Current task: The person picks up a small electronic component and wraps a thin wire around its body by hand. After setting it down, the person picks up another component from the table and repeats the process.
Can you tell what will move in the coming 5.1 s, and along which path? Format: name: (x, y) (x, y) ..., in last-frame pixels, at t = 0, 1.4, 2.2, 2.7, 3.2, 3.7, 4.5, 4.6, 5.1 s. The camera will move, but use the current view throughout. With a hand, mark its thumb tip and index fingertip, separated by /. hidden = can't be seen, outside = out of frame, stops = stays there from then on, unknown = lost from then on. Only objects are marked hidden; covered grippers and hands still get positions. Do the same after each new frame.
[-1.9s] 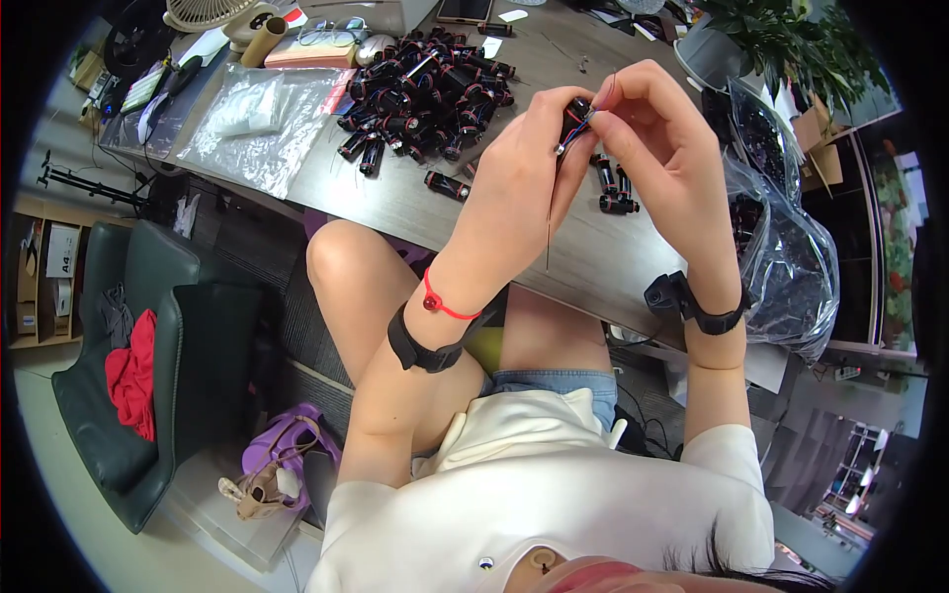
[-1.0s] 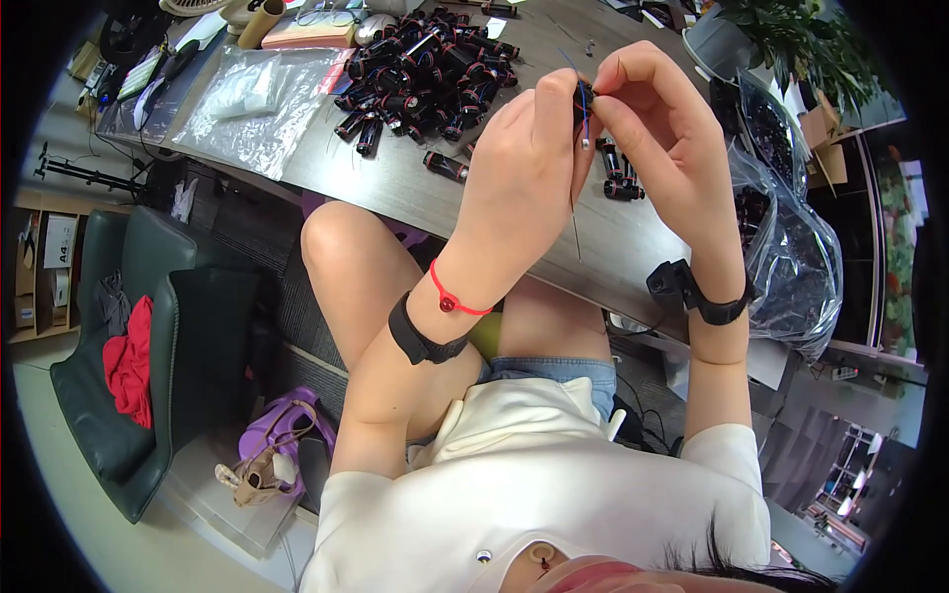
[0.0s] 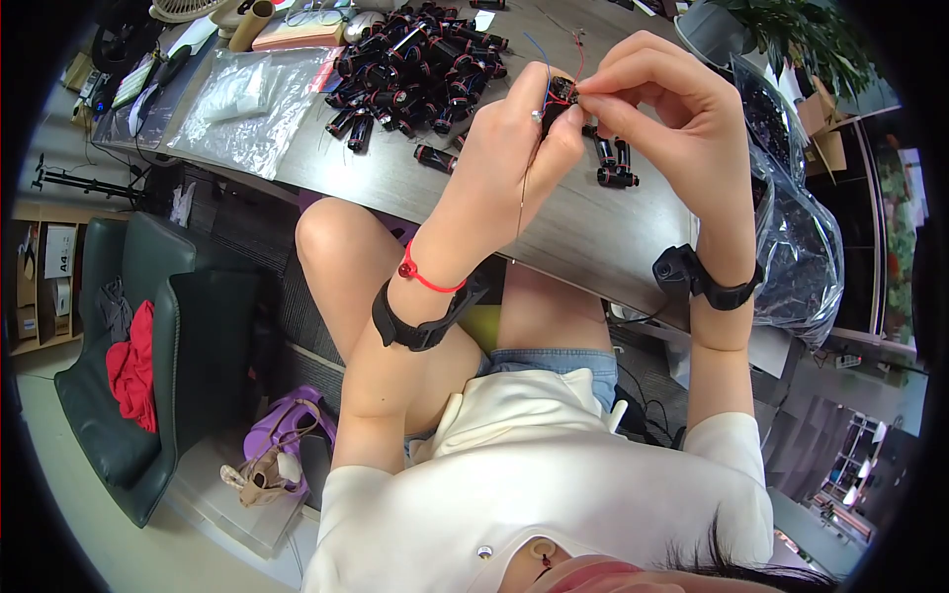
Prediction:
black cylindrical component with red rings: (558, 98) (573, 75) (531, 66) (535, 71) (531, 71) (529, 72) (538, 70) (545, 71) (525, 40)
small silver part with thin wires: (537, 114) hidden hidden hidden hidden hidden hidden hidden (519, 77)
left hand: (580, 113)/(580, 102) (565, 69)/(587, 59) (547, 79)/(529, 29) (543, 84)/(546, 45) (541, 85)/(538, 46) (538, 82)/(534, 50) (514, 76)/(509, 54) (533, 72)/(536, 46) (511, 60)/(512, 42)
right hand: (599, 107)/(587, 92) (604, 81)/(597, 55) (604, 83)/(601, 63) (602, 88)/(589, 66) (599, 92)/(584, 69) (596, 96)/(581, 74) (573, 99)/(565, 63) (580, 97)/(573, 62) (595, 118)/(567, 93)

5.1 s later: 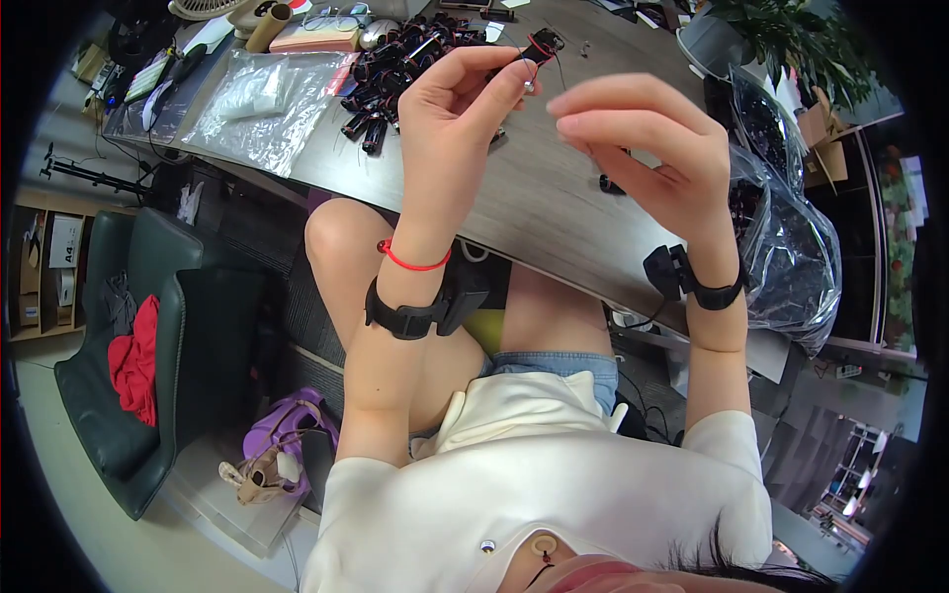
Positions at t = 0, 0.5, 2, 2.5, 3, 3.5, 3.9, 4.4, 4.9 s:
black cylindrical component with red rings: (534, 52) (564, 75) (556, 87) (545, 92) (542, 100) (546, 79) (566, 71) (553, 76) (558, 85)
small silver part with thin wires: (528, 86) (571, 111) hidden hidden hidden (535, 104) (570, 100) (568, 104) (579, 111)
left hand: (521, 70)/(523, 54) (563, 95)/(561, 75) (551, 110)/(544, 96) (528, 96)/(528, 87) (516, 91)/(513, 82) (525, 81)/(519, 68) (503, 75)/(494, 58) (538, 94)/(550, 69) (550, 101)/(560, 76)
right hand: (595, 123)/(571, 100) (672, 61)/(667, 32) (606, 110)/(590, 74) (599, 108)/(592, 92) (586, 118)/(578, 100) (568, 88)/(563, 61) (593, 81)/(587, 61) (592, 76)/(588, 44) (586, 96)/(585, 72)

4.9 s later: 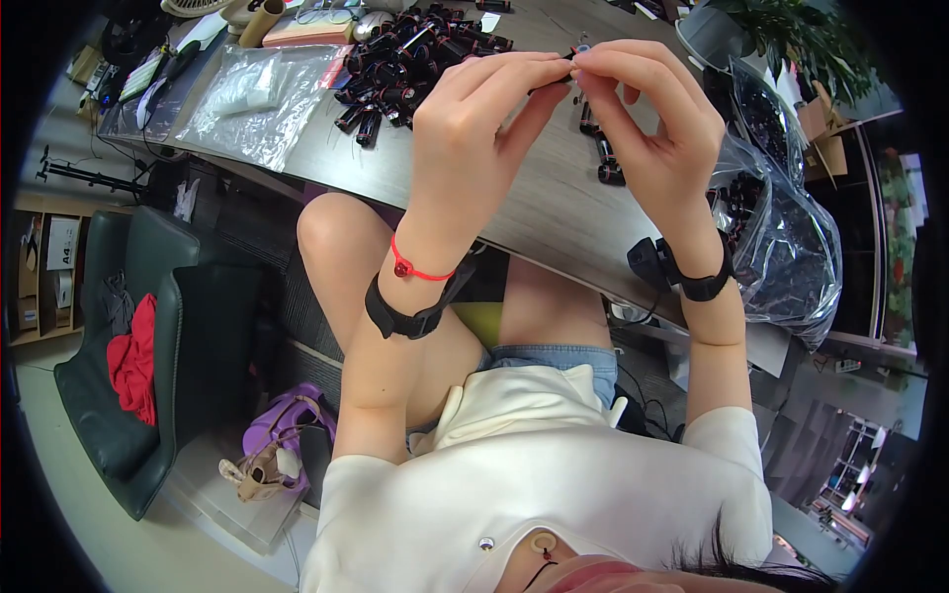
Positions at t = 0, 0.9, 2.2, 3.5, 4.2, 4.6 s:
black cylindrical component with red rings: (555, 73) (541, 60) (550, 76) (509, 84) (539, 74) (538, 67)
small silver part with thin wires: (577, 99) (574, 85) (563, 103) (533, 118) (588, 80) (592, 72)
left hand: (546, 89)/(557, 63) (531, 81)/(545, 60) (523, 89)/(532, 74) (495, 51)/(488, 48) (587, 47)/outside (578, 98)/(483, 5)
right hand: (584, 83)/(583, 58) (610, 72)/(596, 50) (587, 96)/(573, 62) (550, 127)/(537, 112) (600, 89)/(596, 77) (605, 84)/(601, 71)

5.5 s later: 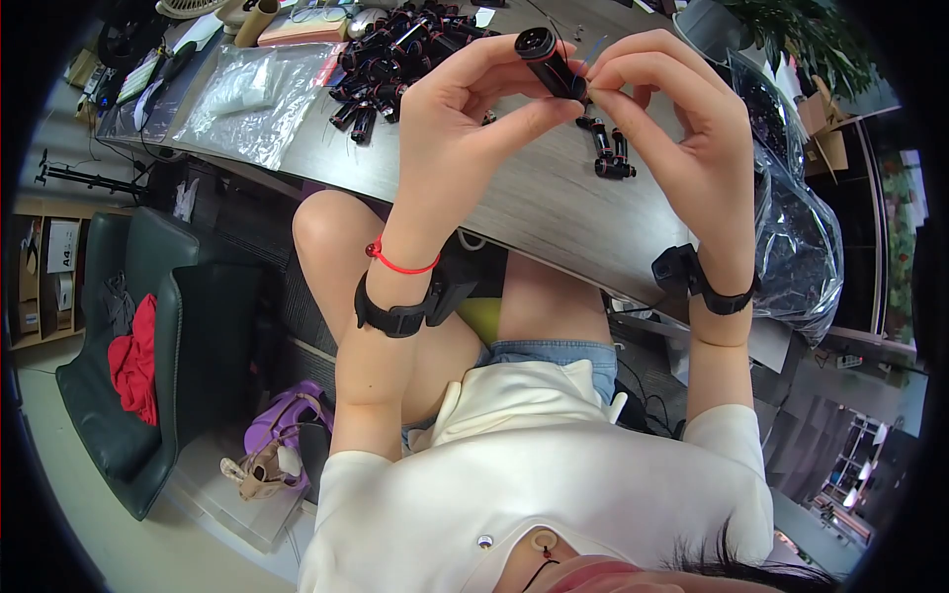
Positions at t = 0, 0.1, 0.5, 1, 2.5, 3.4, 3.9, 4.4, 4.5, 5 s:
black cylindrical component with red rings: (552, 65) (552, 70) (559, 103) (549, 132) (547, 142) (549, 139) (544, 75) (552, 71) (551, 70) (562, 63)
small silver part with thin wires: (586, 89) (588, 91) (594, 99) (604, 111) hidden hidden (562, 56) hidden hidden hidden
left hand: (567, 109)/(558, 45) (565, 112)/(558, 48) (575, 130)/(561, 71) (587, 129)/(553, 84) (595, 141)/(555, 107) (585, 137)/(562, 114) (552, 84)/(542, 35) (552, 83)/(548, 41) (558, 87)/(548, 41) (552, 79)/(563, 40)
right hand: (608, 100)/(602, 88) (608, 102)/(603, 89) (609, 110)/(604, 99) (616, 112)/(613, 101) (605, 126)/(597, 99) (598, 123)/(594, 101) (592, 83)/(576, 46) (586, 66)/(567, 34) (588, 68)/(569, 36) (582, 71)/(568, 42)

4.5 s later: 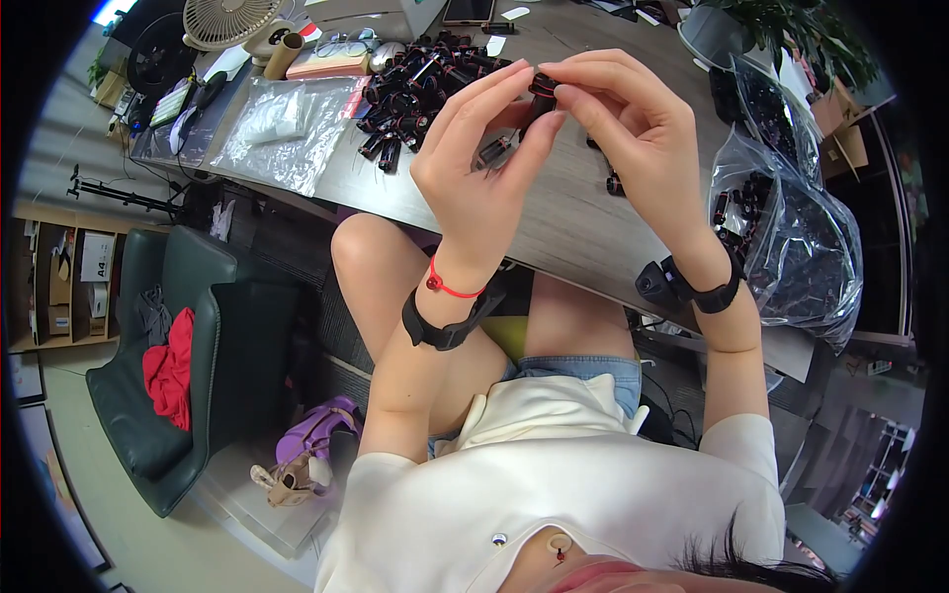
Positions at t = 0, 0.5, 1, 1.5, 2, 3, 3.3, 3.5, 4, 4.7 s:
black cylindrical component with red rings: (538, 104) (547, 97) (486, 90) (440, 88) hidden hidden hidden hidden hidden hidden
black cylindrical component with red rings: hidden hidden hidden (595, 129) (595, 129) (563, 110) (567, 110) (552, 104) (492, 113) (471, 108)
small silver part with thin wires: (587, 57) (587, 57) (587, 57) (587, 57) (587, 57) (586, 49) (586, 45) (586, 42) (525, 84) (532, 98)
left hand: (548, 117)/(532, 77) (541, 112)/(543, 76) (545, 108)/(554, 81) (461, 67)/(462, 51) (435, 43)/(426, 30) (575, 129)/(560, 97) (574, 134)/(552, 79) (562, 124)/(550, 76) (532, 104)/(524, 83) (521, 112)/(521, 99)
right hand: (571, 98)/(550, 71) (566, 101)/(550, 77) (565, 93)/(549, 72) (637, 39)/(621, 26) (791, 178)/(781, 172) (598, 63)/(611, 60) (614, 41)/(615, 42) (606, 40)/(588, 44) (544, 82)/(532, 82) (555, 80)/(544, 101)

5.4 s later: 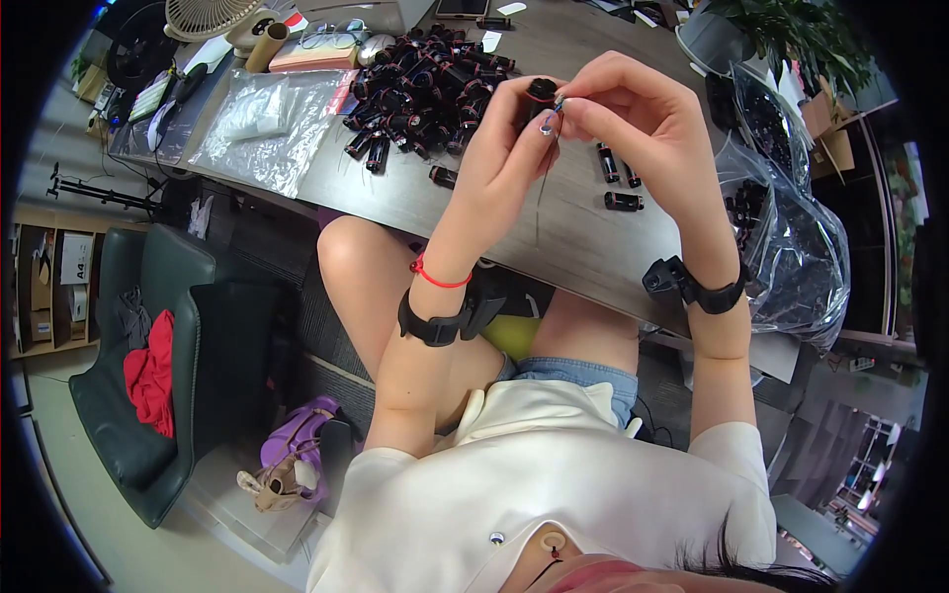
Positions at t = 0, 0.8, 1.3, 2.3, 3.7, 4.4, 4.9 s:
black cylindrical component with red rings: (537, 104) (549, 128) (550, 129) (536, 128) (524, 131) (515, 116) (550, 112)
small silver part with thin wires: (546, 129) (547, 148) (537, 154) (523, 143) (539, 143) hidden hidden
left hand: (547, 117)/(555, 89) (563, 143)/(561, 108) (555, 143)/(556, 106) (552, 142)/(548, 127) (548, 148)/(536, 121) (504, 108)/(540, 96) (553, 127)/(561, 92)
right hand: (576, 112)/(564, 100) (587, 131)/(579, 117) (584, 131)/(578, 117) (571, 132)/(560, 117) (579, 141)/(578, 121) (546, 115)/(547, 81) (565, 111)/(564, 82)

